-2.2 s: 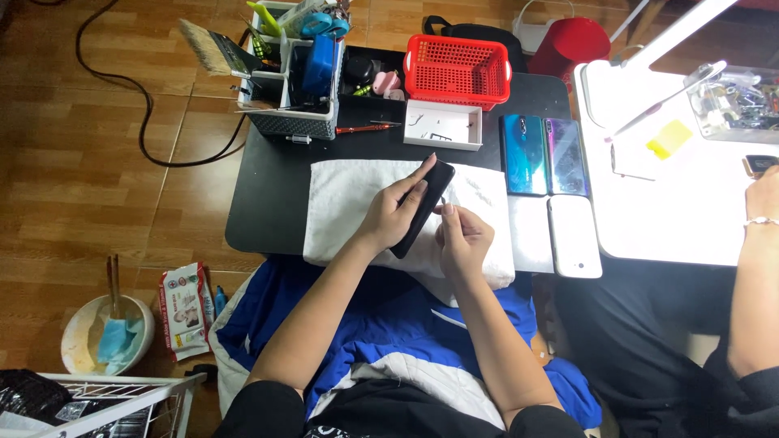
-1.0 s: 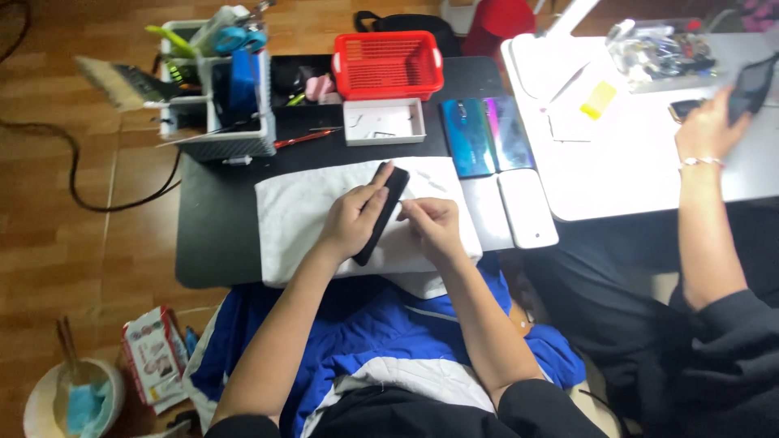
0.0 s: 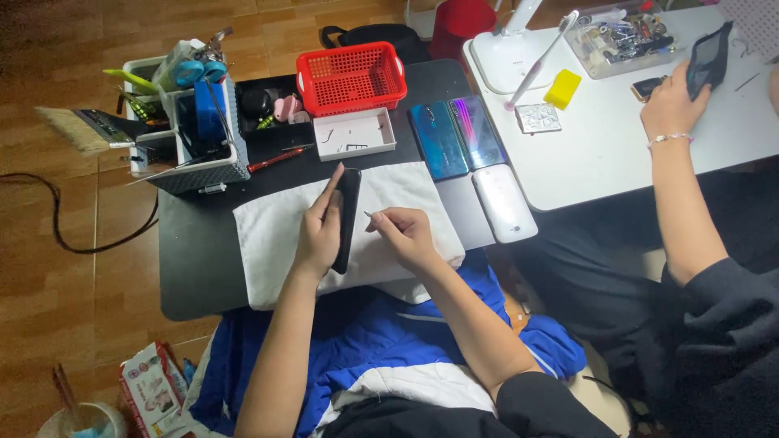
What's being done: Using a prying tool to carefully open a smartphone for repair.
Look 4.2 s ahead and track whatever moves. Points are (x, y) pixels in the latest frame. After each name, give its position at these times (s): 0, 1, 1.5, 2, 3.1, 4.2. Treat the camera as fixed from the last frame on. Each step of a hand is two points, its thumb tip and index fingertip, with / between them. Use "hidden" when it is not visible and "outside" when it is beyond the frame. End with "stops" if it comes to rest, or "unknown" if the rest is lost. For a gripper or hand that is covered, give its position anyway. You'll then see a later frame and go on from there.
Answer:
thin metal prying tool: (370, 215) (372, 218) (373, 218) (375, 214) (378, 208) (385, 203)
left hand: (333, 195)/(342, 165) (332, 208)/(340, 179) (342, 202)/(351, 174) (347, 204)/(356, 177) (347, 205)/(358, 179) (354, 206)/(362, 180)
right hand: (372, 210)/(365, 223) (375, 214)/(372, 232) (376, 214)/(372, 230) (376, 210)/(374, 228) (380, 206)/(375, 224) (385, 199)/(380, 217)

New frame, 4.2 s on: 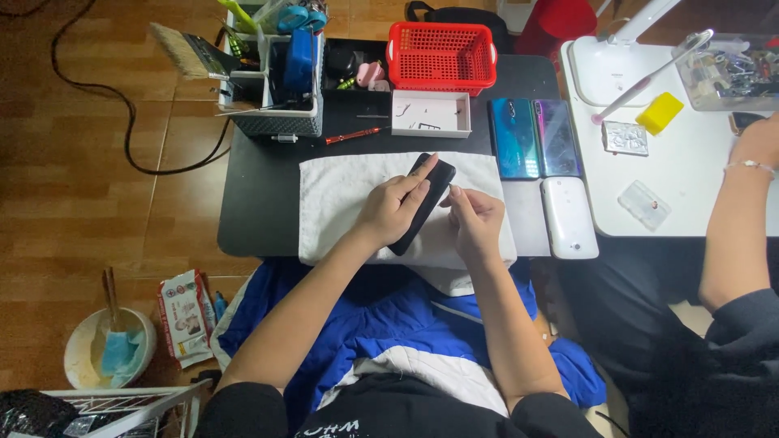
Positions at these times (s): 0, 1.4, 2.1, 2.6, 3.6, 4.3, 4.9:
black smartphone: (422, 204) (403, 193) stops
thin metal prying tool: (453, 189) (442, 193) (426, 221) stops
small clear plastic box: (643, 204) (643, 204) (518, 262) (489, 214) (451, 154) stops
left hand: (422, 184)/(435, 161) (392, 165)/(402, 138) (392, 167)/(404, 138) (394, 166)/(404, 138) (396, 170)/(408, 140) stops
right hand: (452, 185)/(441, 202) (451, 190)/(440, 205) (522, 275)/(512, 243) (485, 179)/(484, 166) (470, 157)/(467, 143) (499, 148)/(494, 150) (546, 253)/(545, 252)

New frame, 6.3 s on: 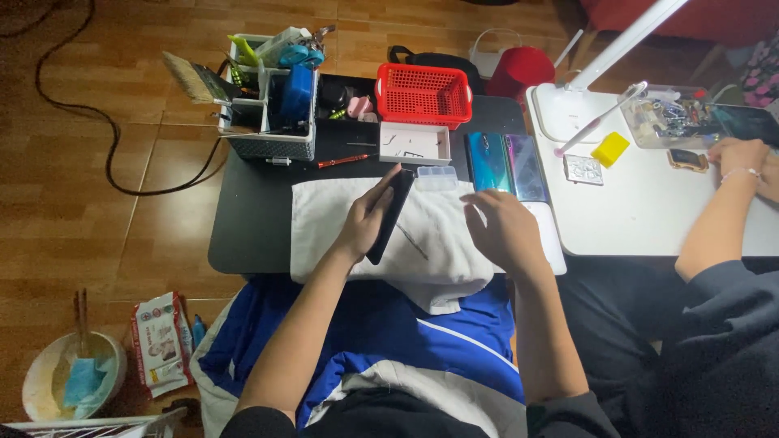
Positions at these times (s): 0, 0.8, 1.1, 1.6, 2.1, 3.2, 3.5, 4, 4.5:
thin metal prying tool: (413, 241) (413, 241) (413, 241) (413, 241) (413, 241) (410, 235) (417, 226) (402, 200) (402, 196)
small clear plastic box: (436, 178) (436, 178) (436, 178) (436, 178) (448, 177) (485, 170) stops
teal phone: (489, 162) (486, 149) (484, 130) stops
purple iridescent phone: (527, 167) (523, 147) (519, 128) (519, 123) (515, 128) stops
white phone: (547, 237) (549, 220) (541, 199) (539, 194) (525, 190) stops
left hand: (388, 187)/(399, 164) (389, 188)/(401, 164) (391, 189)/(402, 166) (388, 189)/(400, 164) (378, 185)/(387, 161) (377, 182)/(385, 158) (374, 183)/(382, 160) (375, 183)/(383, 160) (380, 186)/(388, 162)
right hand: (464, 209)/(460, 203) (483, 189)/(492, 165) (477, 166)/(488, 145) (483, 161)/(495, 136) (454, 191)/(449, 183) (410, 248)/(414, 227) (429, 228)/(427, 226) (402, 194)/(395, 207) (403, 187)/(398, 198)

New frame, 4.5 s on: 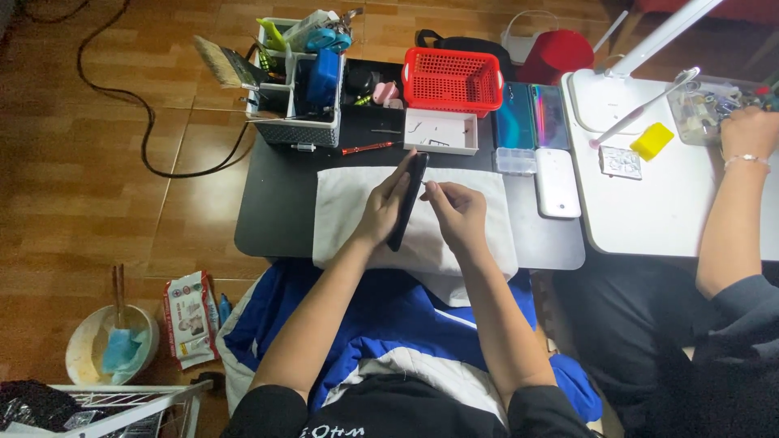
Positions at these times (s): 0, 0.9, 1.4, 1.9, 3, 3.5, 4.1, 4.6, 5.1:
black smartphone: (408, 202) (423, 212) (408, 204) (409, 207) (407, 211) (410, 213) (414, 214) (407, 223) (405, 221)
thin metal prying tool: (427, 185) (443, 189) hidden hidden hidden hidden hidden hidden hidden
left hand: (405, 175)/(414, 150) (421, 186)/(435, 164) (409, 176)/(420, 152) (412, 180)/(425, 153) (415, 183)/(428, 163) (420, 184)/(432, 163) (421, 186)/(432, 165) (408, 192)/(417, 189) (398, 190)/(409, 194)
right hand: (428, 176)/(423, 188) (445, 183)/(444, 197) (445, 183)/(451, 162) (429, 176)/(437, 158) (431, 174)/(432, 162) (436, 176)/(435, 168) (444, 177)/(438, 166) (258, 68)/(251, 66) (277, 47)/(268, 49)

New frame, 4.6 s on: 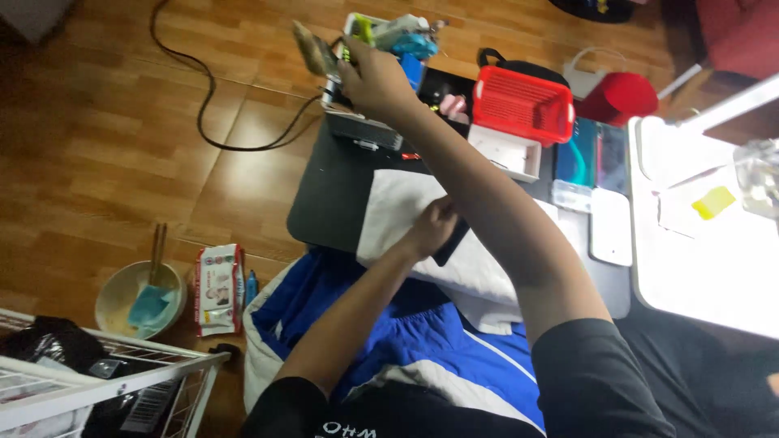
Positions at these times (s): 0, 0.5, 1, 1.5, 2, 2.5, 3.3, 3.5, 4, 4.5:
black smartphone: (452, 238) (450, 237) (444, 236) (456, 209) (453, 208) (455, 210) (463, 216) (467, 217) (475, 220) (458, 212)
yellow-handled screwdriver: hidden hidden hidden (440, 12) (494, 219) (502, 221) (500, 218) (508, 219) (514, 222) (566, 217)
left hand: (459, 209)/(467, 207) (450, 205)/(458, 211) (447, 207)/(462, 204) (459, 183)/(469, 162) (459, 176)/(467, 158) (464, 182)/(471, 161) (472, 189)/(482, 166) (476, 192)/(486, 168) (484, 195)/(499, 178) (466, 182)/(475, 164)
right hand: (346, 64)/(338, 60) (357, 45)/(348, 45) (347, 33)/(344, 41) outside (511, 203)/(511, 200) (500, 209)/(483, 207) (501, 214)/(496, 211) (511, 217)/(506, 214) (517, 220)/(511, 219) (574, 208)/(561, 184)

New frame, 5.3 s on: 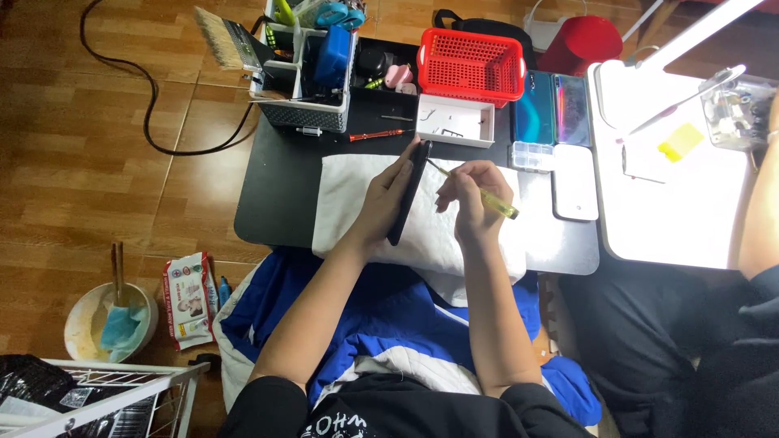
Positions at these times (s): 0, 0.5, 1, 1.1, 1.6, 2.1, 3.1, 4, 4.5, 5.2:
black smartphone: (409, 193) (411, 194) (417, 201) (416, 201) (421, 205) (419, 204) (413, 202) (421, 207) (414, 199) (419, 203)
yellow-handled screwdriver: (475, 189) (478, 188) (492, 193) (490, 196) (497, 195) (492, 201) (471, 218) (489, 206) (473, 212) (484, 205)
left hand: (408, 160)/(417, 137) (410, 163)/(417, 139) (423, 173)/(434, 148) (423, 172)/(436, 150) (428, 178)/(442, 156) (424, 177)/(442, 154) (419, 169)/(435, 143) (433, 174)/(447, 156) (420, 166)/(435, 141) (430, 172)/(443, 150)
right hand: (459, 174)/(456, 172) (473, 165)/(457, 173) (487, 165)/(466, 177) (484, 169)/(461, 179) (485, 180)/(460, 179) (478, 186)/(461, 185) (459, 197)/(440, 191) (471, 198)/(452, 197) (460, 194)/(439, 190) (467, 198)/(448, 195)

